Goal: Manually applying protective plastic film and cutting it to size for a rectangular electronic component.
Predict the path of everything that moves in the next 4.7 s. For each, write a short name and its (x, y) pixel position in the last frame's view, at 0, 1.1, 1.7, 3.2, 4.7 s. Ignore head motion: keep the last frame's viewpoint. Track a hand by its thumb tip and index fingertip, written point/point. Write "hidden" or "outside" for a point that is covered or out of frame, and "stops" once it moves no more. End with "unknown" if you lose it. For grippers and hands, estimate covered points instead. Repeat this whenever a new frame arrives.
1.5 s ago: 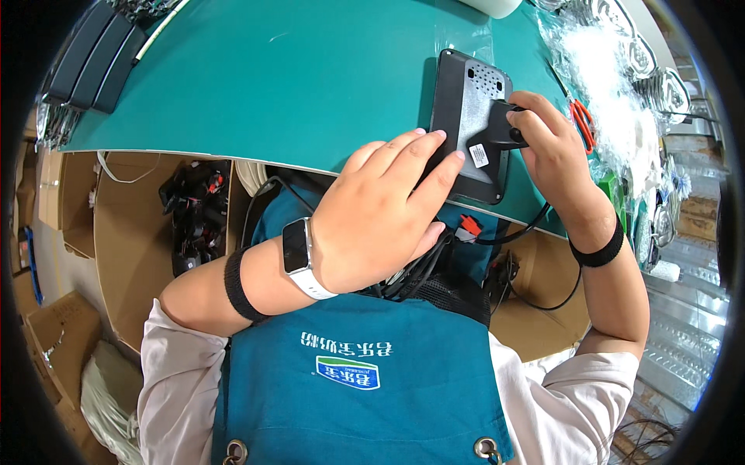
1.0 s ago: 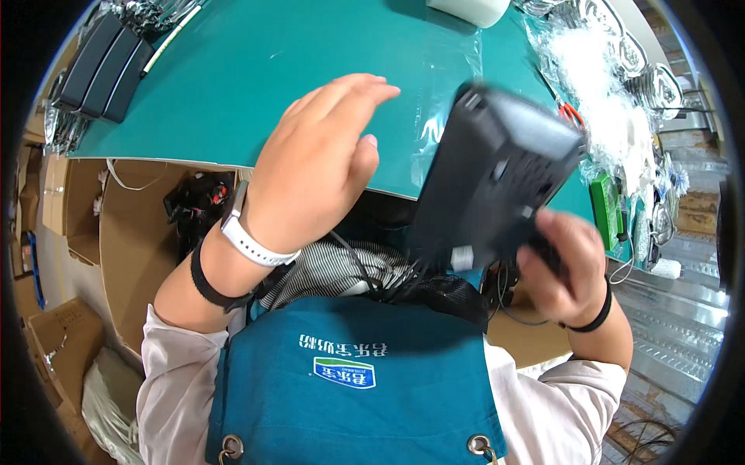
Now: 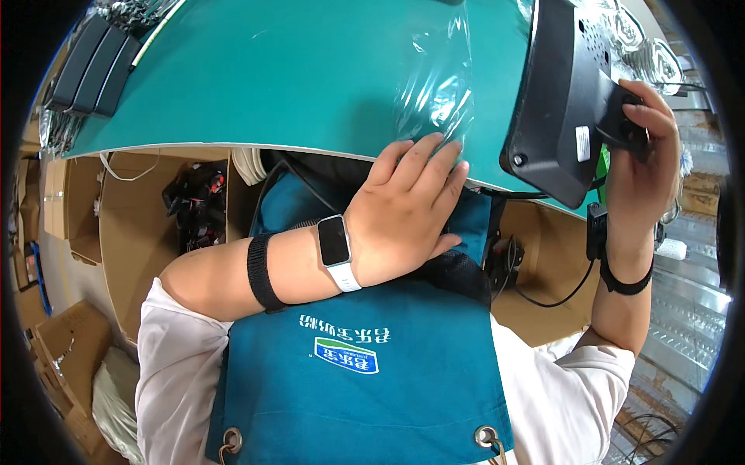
black rectangular display unit with cable: (559, 102) (453, 93) (445, 96) (456, 100) (442, 97)
red-handled scissors: hidden hidden hidden (551, 83) (596, 62)
left hand: (442, 241)/(465, 174) (447, 241)/(467, 187) (445, 241)/(468, 187) (460, 114)/(472, 80) (460, 116)/(471, 74)
right hand: (623, 122)/(629, 104) (517, 94)/(505, 75) (508, 93)/(495, 75) (562, 98)/(569, 98) (594, 57)/(599, 92)

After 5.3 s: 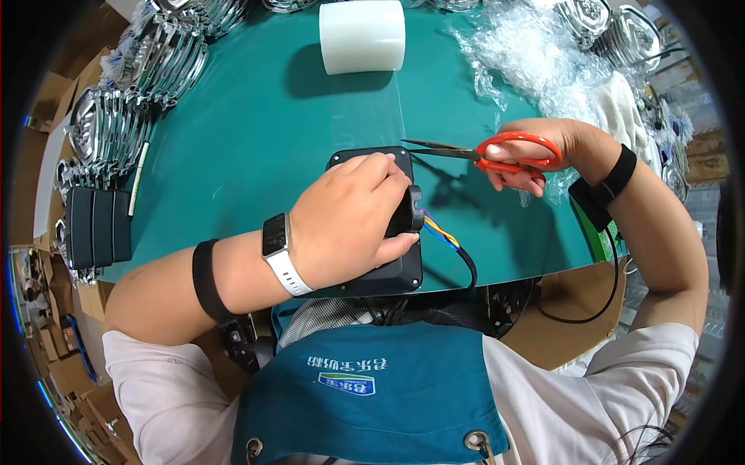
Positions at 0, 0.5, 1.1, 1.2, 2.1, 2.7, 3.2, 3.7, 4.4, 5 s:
black rectangular display unit with cable: (372, 222) (373, 221) (372, 221) (371, 223) (270, 408) (346, 381) (424, 343) (416, 341) (423, 343) (427, 324)
red-handled scissors: (489, 152) (471, 144) (432, 131) (415, 131) (518, 140) stops
clear plastic film sheet: hidden hidden hidden hidden (250, 387) (346, 380) (412, 375) (408, 373) (411, 382) (414, 372)
left hand: (400, 237)/(404, 184) (400, 236)/(404, 185) (400, 237)/(403, 187) (402, 239)/(405, 189) (299, 400)/(277, 442) (310, 402)/(301, 431) (304, 407)/(294, 394) (295, 404)/(282, 394) (312, 416)/(292, 399) (295, 415)/(286, 406)
right hand: (480, 147)/(506, 189) (462, 152)/(493, 175) (415, 148)/(455, 158) (400, 146)/(442, 156) (381, 356)/(344, 341) (333, 393)/(321, 374) (387, 365)/(373, 361) (390, 365)/(382, 370) (389, 362)/(383, 362) (393, 348)/(387, 346)

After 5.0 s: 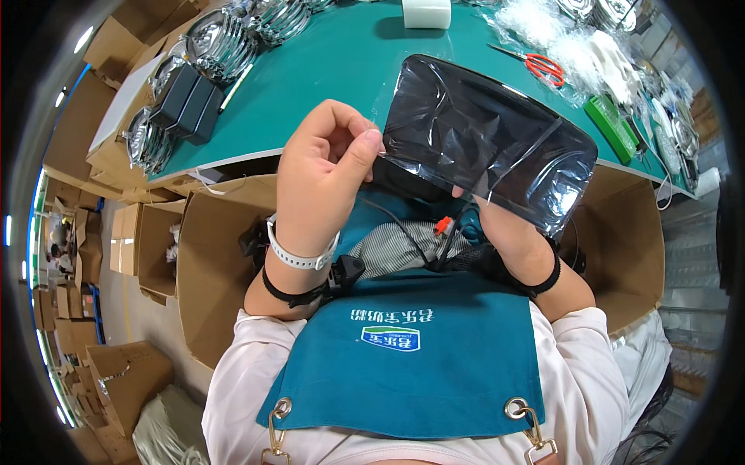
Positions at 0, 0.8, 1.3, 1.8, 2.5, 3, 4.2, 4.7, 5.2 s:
black rectangular display unit with cable: (489, 142) (481, 148) (486, 139) (483, 146) (473, 153) (473, 152) (482, 139) (473, 142) (436, 161)
clear plastic film sheet: (485, 142) (479, 147) (483, 139) (480, 145) (470, 153) (467, 152) (474, 140) (473, 142) (438, 162)
left hand: (380, 131)/(368, 139) (373, 158)/(362, 153) (364, 146)/(363, 150) (364, 154)/(366, 161) (375, 112)/(358, 132) (362, 113)/(350, 142) (392, 174)/(373, 181) (356, 157)/(346, 157) (408, 209)/(427, 104)
right hand: (461, 179)/(455, 179) (470, 181)/(465, 175) (461, 176)/(455, 182) (461, 182)/(455, 176) (456, 189)/(449, 175) (457, 188)/(449, 178) (462, 183)/(450, 167) (459, 179)/(449, 174) (425, 204)/(415, 167)

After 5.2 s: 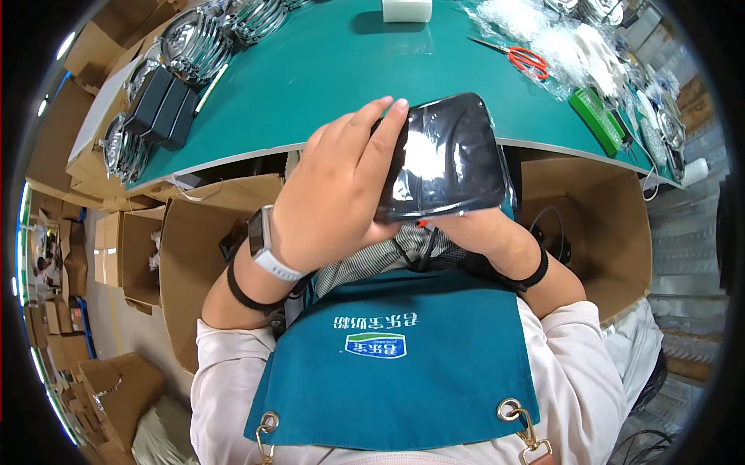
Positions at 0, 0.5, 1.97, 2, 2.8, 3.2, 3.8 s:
black rectangular display unit with cable: (419, 160) (386, 105) (390, 139) (391, 138) (394, 146) (396, 156) (398, 153)
clear plastic film sheet: (421, 160) (392, 105) (403, 140) (405, 140) (407, 147) (414, 158) (413, 154)
left hand: (390, 210)/(409, 101) (377, 143)/(381, 65) (391, 181)/(404, 101) (391, 181)/(408, 102) (390, 192)/(412, 115) (390, 189)/(418, 120) (394, 191)/(420, 121)
right hand: (408, 204)/(397, 167) (450, 84)/(451, 109) (466, 105)/(474, 115) (468, 101)/(473, 112) (461, 108)/(469, 102) (461, 116)/(462, 108) (465, 115)/(463, 101)

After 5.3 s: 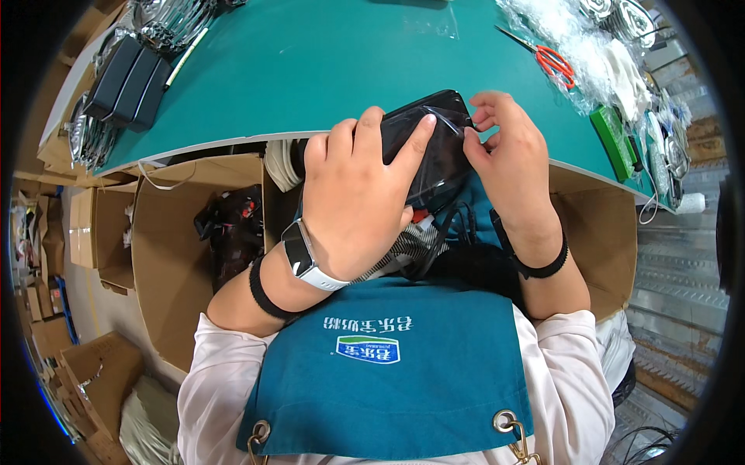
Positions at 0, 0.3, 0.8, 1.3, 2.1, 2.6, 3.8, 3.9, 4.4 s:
black rectangular display unit with cable: (402, 159) (398, 158) (395, 154) hidden hidden (400, 155) (403, 152) (401, 150) (394, 131)
clear plastic film sheet: (419, 163) (417, 161) (416, 156) (415, 157) (415, 157) (417, 157) (419, 154) (416, 152) (405, 132)
right hand: (470, 132)/(472, 104) (467, 132)/(465, 92) (470, 130)/(462, 99) (471, 129)/(461, 100) (469, 129)/(463, 100) (471, 125)/(471, 110) (458, 106)/(464, 96) (460, 101)/(466, 95) (467, 127)/(486, 134)

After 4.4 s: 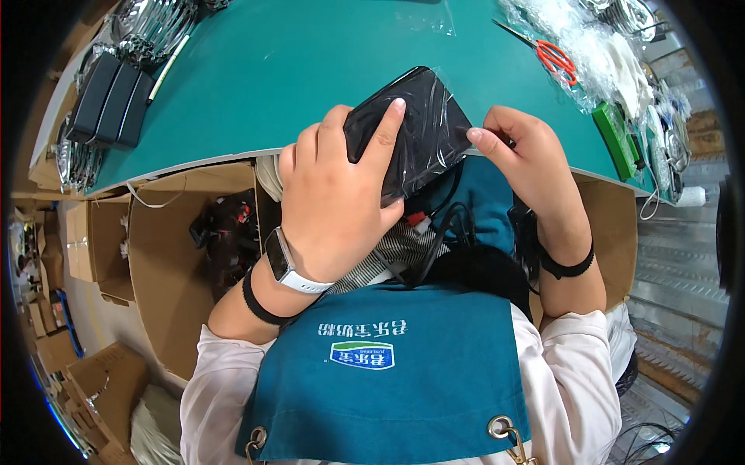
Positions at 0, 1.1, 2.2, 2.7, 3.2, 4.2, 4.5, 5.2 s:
black rectangular display unit with cable: (390, 142) (449, 180) (437, 199) (438, 136) (423, 125) (424, 131) (419, 130) (415, 138)
clear plastic film sheet: (402, 142) (452, 183) (369, 197) (440, 138) (428, 127) (440, 135) (431, 133) (415, 138)
left hand: (384, 195)/(406, 106) (488, 309)/(522, 218) (536, 266)/(547, 155) (436, 102)/(378, 92) (431, 83)/(386, 87) (436, 169)/(451, 106) (431, 166)/(427, 89) (420, 190)/(442, 128)
right hand: (468, 134)/(487, 140) (422, 260)/(411, 184) (410, 261)/(393, 196) (485, 182)/(474, 147) (498, 88)/(510, 95) (468, 161)/(453, 106) (460, 168)/(445, 109) (473, 179)/(457, 102)

